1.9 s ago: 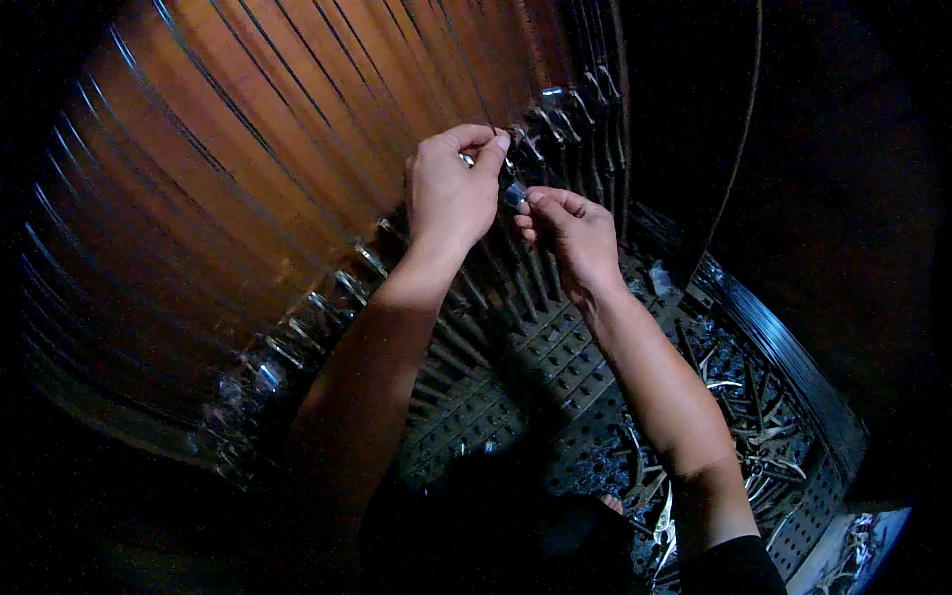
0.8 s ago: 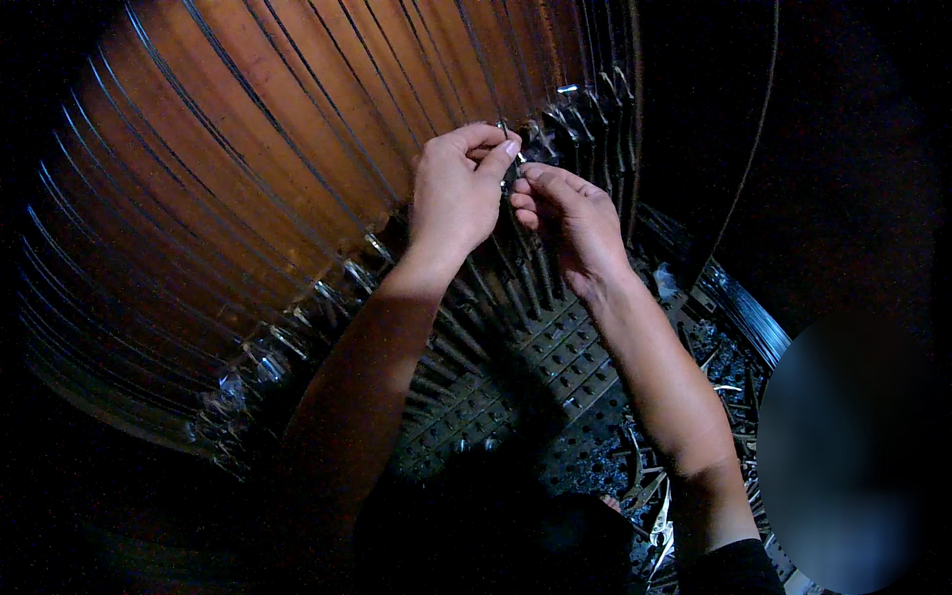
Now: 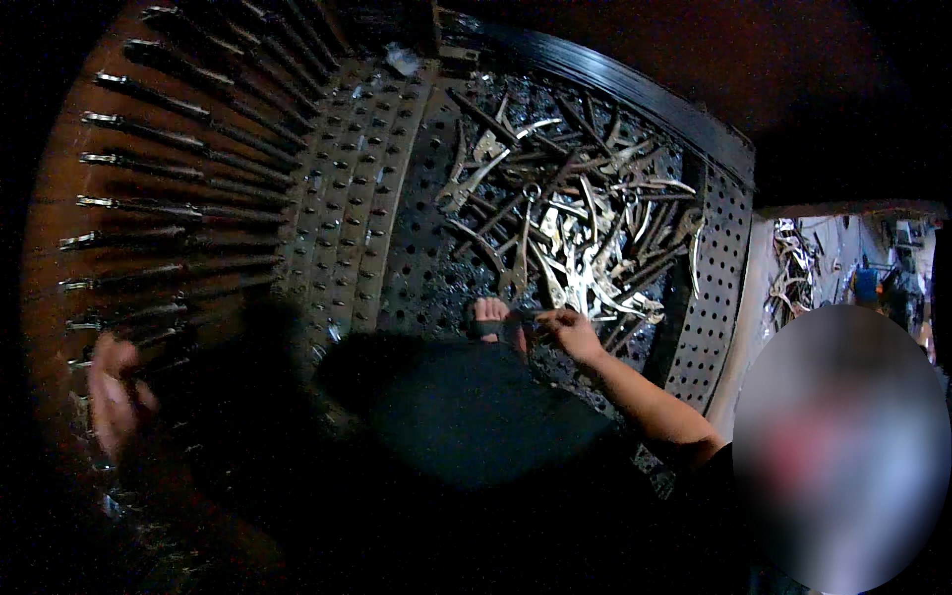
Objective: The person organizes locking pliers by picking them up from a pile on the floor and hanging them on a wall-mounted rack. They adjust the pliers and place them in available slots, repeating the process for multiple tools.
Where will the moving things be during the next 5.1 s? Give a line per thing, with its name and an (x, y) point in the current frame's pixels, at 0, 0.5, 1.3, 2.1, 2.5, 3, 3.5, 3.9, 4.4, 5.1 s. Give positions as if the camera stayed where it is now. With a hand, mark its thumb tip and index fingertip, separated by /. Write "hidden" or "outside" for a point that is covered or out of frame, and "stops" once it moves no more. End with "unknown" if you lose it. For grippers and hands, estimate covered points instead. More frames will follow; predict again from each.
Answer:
silver locking pliers: (562, 275) (562, 275) (562, 275) (562, 275) (562, 275) (596, 270) (618, 275) (613, 293) (598, 238) (567, 267)
left hand: (111, 360)/(106, 321) (285, 475)/(281, 457) (334, 461)/(312, 431) (334, 472)/(312, 440) (343, 470)/(324, 437) (343, 473)/(319, 441) (340, 473)/(317, 442) (343, 474)/(322, 442) (350, 456)/(320, 424) (341, 490)/(313, 459)
right hand: (547, 319)/(539, 322) (652, 300)/(652, 303) (665, 344)/(657, 335) (691, 308)/(680, 312) (622, 297)/(625, 288) (586, 292)/(604, 280) (608, 300)/(627, 284) (612, 319)/(636, 288) (606, 264)/(625, 227) (570, 279)/(577, 262)

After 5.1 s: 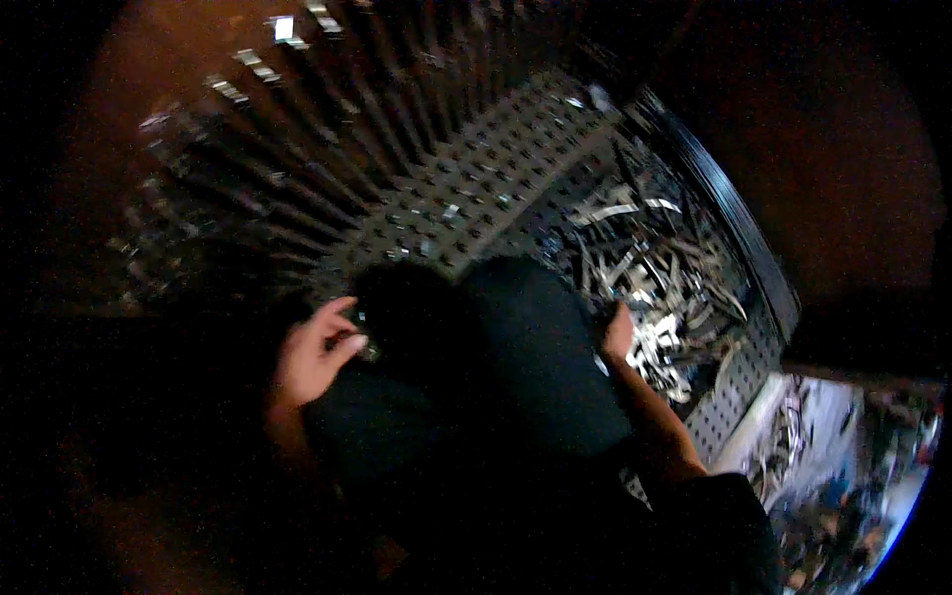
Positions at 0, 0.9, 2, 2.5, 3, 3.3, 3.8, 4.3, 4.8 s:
silver locking pliers: (605, 305) (515, 132) (278, 231) (281, 217) (272, 239) (262, 247) (266, 258) (275, 231) (264, 242)
left hand: (358, 342)/(352, 302) (434, 196)/(373, 75) (317, 206)/(347, 245) (352, 256)/(365, 252) (326, 285)/(348, 241) (309, 269)/(352, 240) (306, 244)/(331, 275) (343, 262)/(360, 259) (298, 290)/(347, 234)
right hand: (604, 316)/(615, 303) (655, 143)/(607, 91) (409, 262)/(409, 275) (403, 262)/(426, 273) (420, 246)/(423, 303) (404, 252)/(397, 301) (383, 307)/(388, 301) (401, 295)/(421, 296) (409, 267)/(422, 313)

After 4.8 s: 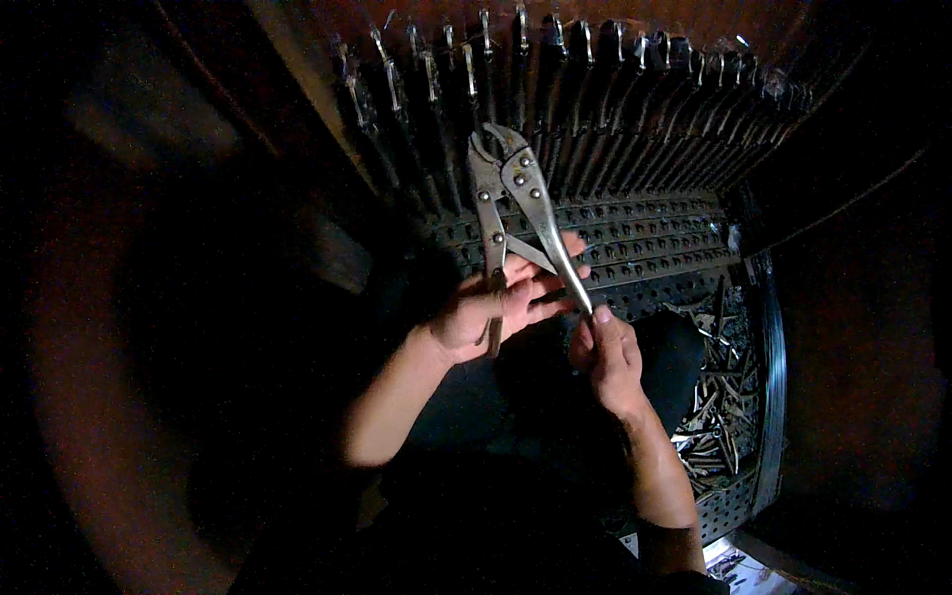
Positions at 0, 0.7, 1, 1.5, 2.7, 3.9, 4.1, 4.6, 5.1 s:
silver locking pliers: (515, 213) (501, 211) (504, 218) (532, 202) (518, 163) (556, 190) (554, 188) (558, 178) (544, 175)
left hand: (527, 278)/(565, 249) (530, 234)/(536, 275) (559, 268)/(563, 270) (554, 294)/(555, 284) (531, 188)/(521, 164) (485, 89)/(475, 27) (478, 95)/(487, 24) (523, 84)/(500, 27) (527, 56)/(513, 30)
right hand: (601, 307)/(584, 349) (549, 322)/(539, 331) (581, 312)/(581, 328) (600, 312)/(597, 332) (530, 272)/(537, 201) (533, 266)/(539, 198) (529, 259)/(537, 195) (532, 247)/(539, 188) (531, 254)/(528, 186)

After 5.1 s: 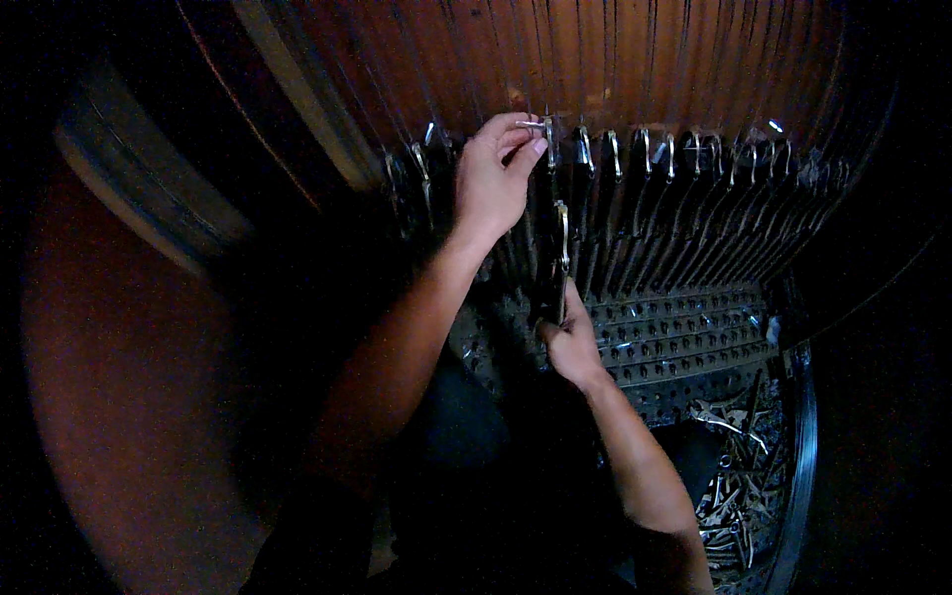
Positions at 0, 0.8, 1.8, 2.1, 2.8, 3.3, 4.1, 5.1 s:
silver locking pliers: (562, 256) (546, 239) (545, 241) (544, 242) (543, 244) (539, 239) (538, 247) (513, 237)
left hand: (542, 144)/(532, 119) (546, 166)/(538, 157) (543, 171)/(539, 167) (545, 173)/(541, 168) (547, 176)/(540, 171) (573, 277)/(537, 213) (560, 278)/(548, 255) (508, 251)/(497, 231)
right hand: (542, 328)/(547, 265) (530, 293)/(546, 251) (529, 299)/(541, 256) (529, 298)/(546, 254) (533, 301)/(551, 244) (527, 302)/(542, 257) (521, 291)/(524, 276) (632, 471)/(636, 454)

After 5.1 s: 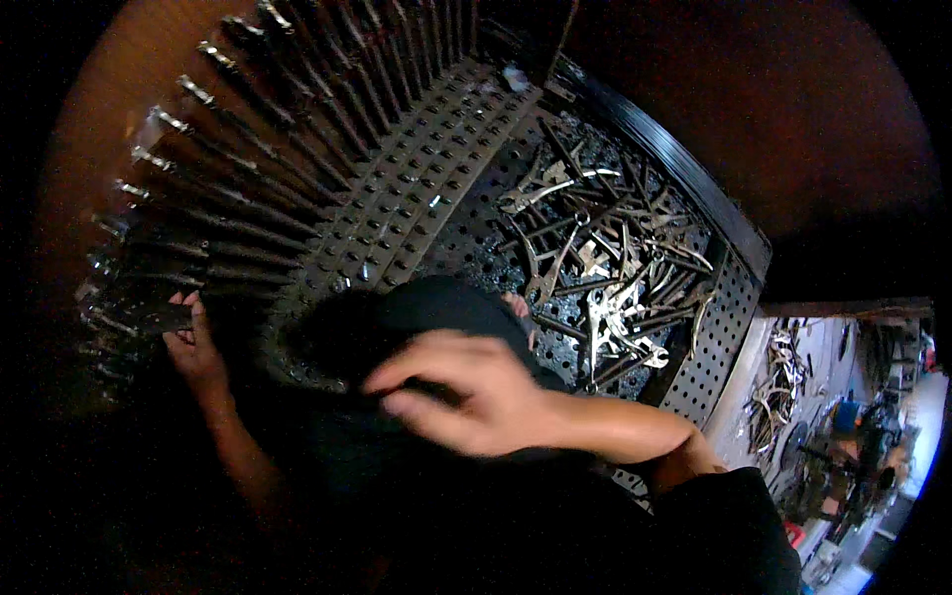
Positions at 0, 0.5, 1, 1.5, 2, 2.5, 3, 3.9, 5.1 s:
silver locking pliers: (161, 317) (173, 303) (179, 279) hidden hidden hidden hidden (151, 233) (151, 233)
worn steel locking pliers: (693, 314) (693, 314) (693, 314) (693, 314) (696, 311) (709, 313) (734, 248) (254, 398) (242, 380)
left hand: (194, 306)/(181, 298) (191, 292)/(184, 295) (195, 292)/(178, 288) (225, 367)/(224, 344) (216, 375)/(222, 356) (222, 380)/(225, 360) (229, 378)/(232, 355) (294, 408)/(271, 362) (256, 381)/(299, 387)
right hand: (398, 404)/(381, 388) (568, 386)/(568, 381) (570, 410)/(569, 405) (621, 348)/(619, 347) (683, 345)/(702, 347) (705, 336)/(693, 339) (736, 308)/(717, 299) (342, 464)/(313, 400) (334, 424)/(327, 349)

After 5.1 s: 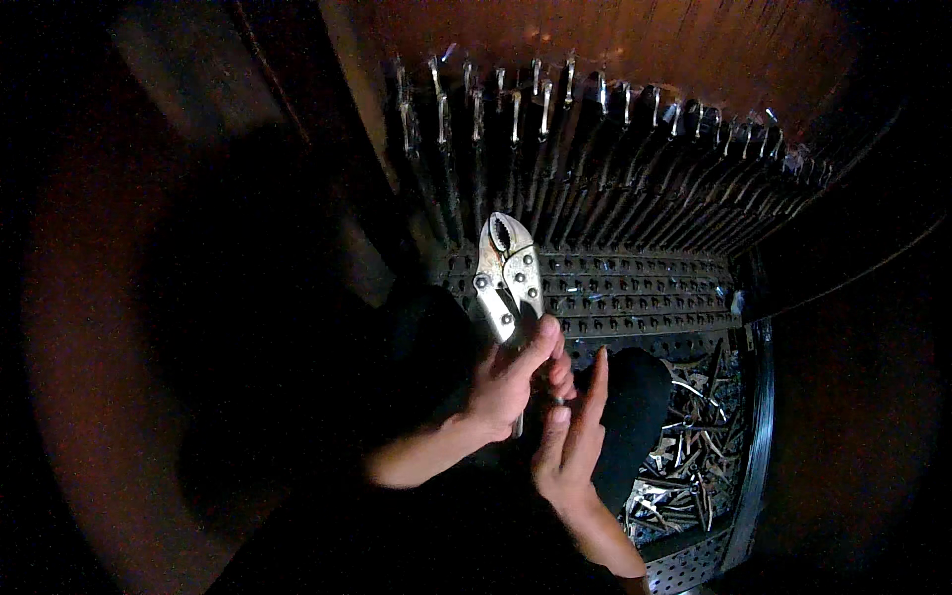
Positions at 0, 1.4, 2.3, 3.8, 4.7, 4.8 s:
worn steel locking pliers: (513, 297) (493, 314) (508, 386) (499, 363) hidden hidden
left hand: (545, 318)/(555, 354) (524, 368)/(534, 334) (451, 350)/(461, 354) (423, 337)/(463, 316) (497, 310)/(489, 319) (493, 311)/(486, 320)
right hand: (558, 404)/(607, 356) (537, 406)/(564, 398) (491, 433)/(503, 440) (646, 456)/(637, 437) (681, 384)/(677, 396) (678, 385)/(674, 394)

